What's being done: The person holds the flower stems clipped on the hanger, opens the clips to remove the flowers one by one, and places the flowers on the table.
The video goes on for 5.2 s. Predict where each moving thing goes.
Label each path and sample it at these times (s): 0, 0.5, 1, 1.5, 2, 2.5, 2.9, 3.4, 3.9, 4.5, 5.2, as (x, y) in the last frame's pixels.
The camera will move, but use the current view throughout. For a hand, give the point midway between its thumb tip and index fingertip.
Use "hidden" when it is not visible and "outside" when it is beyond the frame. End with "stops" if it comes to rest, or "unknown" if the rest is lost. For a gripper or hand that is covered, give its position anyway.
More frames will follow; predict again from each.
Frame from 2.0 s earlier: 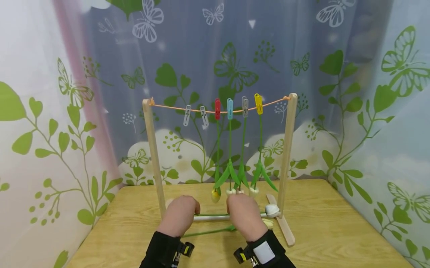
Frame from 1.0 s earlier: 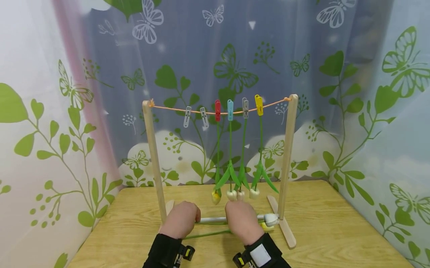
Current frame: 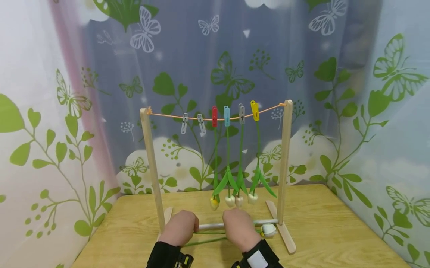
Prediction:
white artificial tulip: (229, 232) (229, 235) (229, 234) (231, 236) (231, 238) (231, 239) stops
left hand: (197, 224) (196, 226) (196, 227) (198, 230) (201, 233) (201, 233) (200, 234) (199, 234) (202, 231) (208, 228) (209, 212)
right hand: (228, 221) (228, 221) (228, 222) (230, 222) (229, 225) (229, 225) (229, 225) (228, 225) (227, 226) (225, 229) (223, 230)

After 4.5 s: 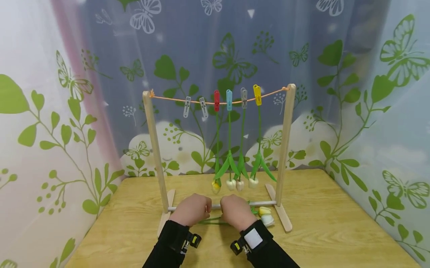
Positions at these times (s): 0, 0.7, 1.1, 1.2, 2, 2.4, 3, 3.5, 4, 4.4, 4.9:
left hand: (209, 210) (210, 195) (208, 182) (209, 177) (211, 141) (214, 126) (218, 117) (219, 119) (220, 123) stops

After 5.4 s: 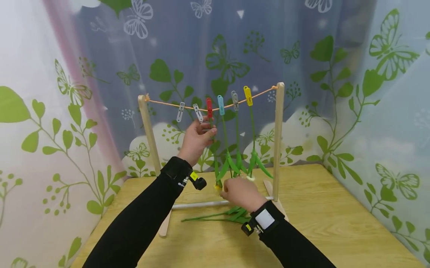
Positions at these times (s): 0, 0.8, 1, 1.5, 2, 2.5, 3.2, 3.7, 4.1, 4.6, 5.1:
yellow artificial tulip: (216, 155) (215, 156) (214, 156) (214, 157) (215, 158) (214, 158) (213, 160) (213, 160) (213, 162) (212, 165) (211, 167)
red clothespin: (210, 108) (210, 108) (210, 108) (208, 111) (207, 114) (208, 115) (205, 116) stops
left hand: (214, 124) (214, 124) (214, 125) (214, 127) (214, 128) (213, 129) (212, 131) (211, 131) (212, 132) (213, 135) (213, 138)
right hand: (225, 192) (219, 116) (215, 107) (206, 103) (207, 112) stops

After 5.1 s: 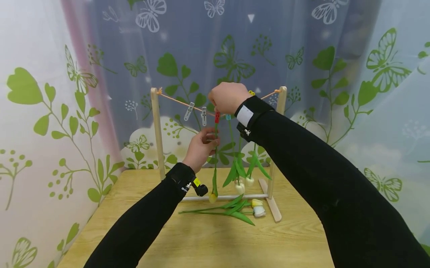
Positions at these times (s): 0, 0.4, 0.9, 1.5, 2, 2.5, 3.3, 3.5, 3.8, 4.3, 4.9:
yellow artificial tulip: (215, 162) (216, 163) (217, 162) (218, 160) (216, 159) (218, 159) (223, 154) (223, 155) (223, 157) (225, 157) (226, 146)
red clothespin: (217, 115) (218, 114) (219, 109) (218, 101) (218, 105) stops
left hand: (219, 135) (220, 135) (221, 136) (222, 134) (219, 133) (222, 132) (226, 128) (226, 128) (222, 127) (217, 128) (205, 131)
right hand: (218, 112) (219, 111) (221, 108) (219, 107) (229, 113) (229, 139) (219, 164) (220, 167) (221, 168) (227, 166) (236, 155)

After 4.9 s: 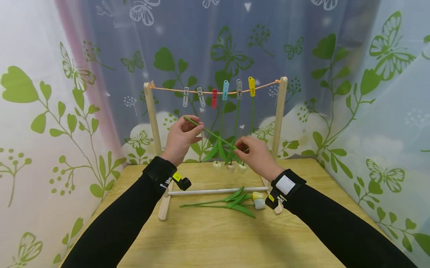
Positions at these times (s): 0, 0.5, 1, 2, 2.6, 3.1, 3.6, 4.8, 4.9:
left hand: (202, 126) (199, 133) (200, 139) (202, 143) (199, 142) (200, 142) (199, 144) (196, 150) (196, 151)
right hand: (234, 150) (236, 146) (238, 145) (233, 144) (236, 139) (236, 138) (235, 140) (233, 145) (233, 146)

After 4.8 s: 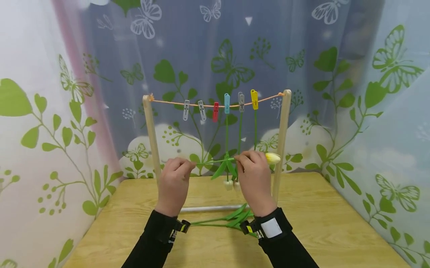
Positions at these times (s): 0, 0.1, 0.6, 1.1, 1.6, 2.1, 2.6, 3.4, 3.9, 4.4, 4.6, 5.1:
yellow artificial tulip: (229, 159) (229, 161) (230, 163) (230, 164) (230, 166) (227, 168) (228, 172) (226, 175) (225, 182) (225, 184) (224, 186) (225, 191)
left hand: (196, 164) (196, 164) (199, 166) (198, 168) (199, 170) (196, 170) (198, 172) (197, 175) (197, 181) (198, 185) (198, 186) (197, 189)
right hand: (236, 158) (235, 159) (237, 162) (236, 163) (236, 165) (233, 168) (235, 169) (233, 172) (232, 177) (233, 181) (233, 184) (233, 190)

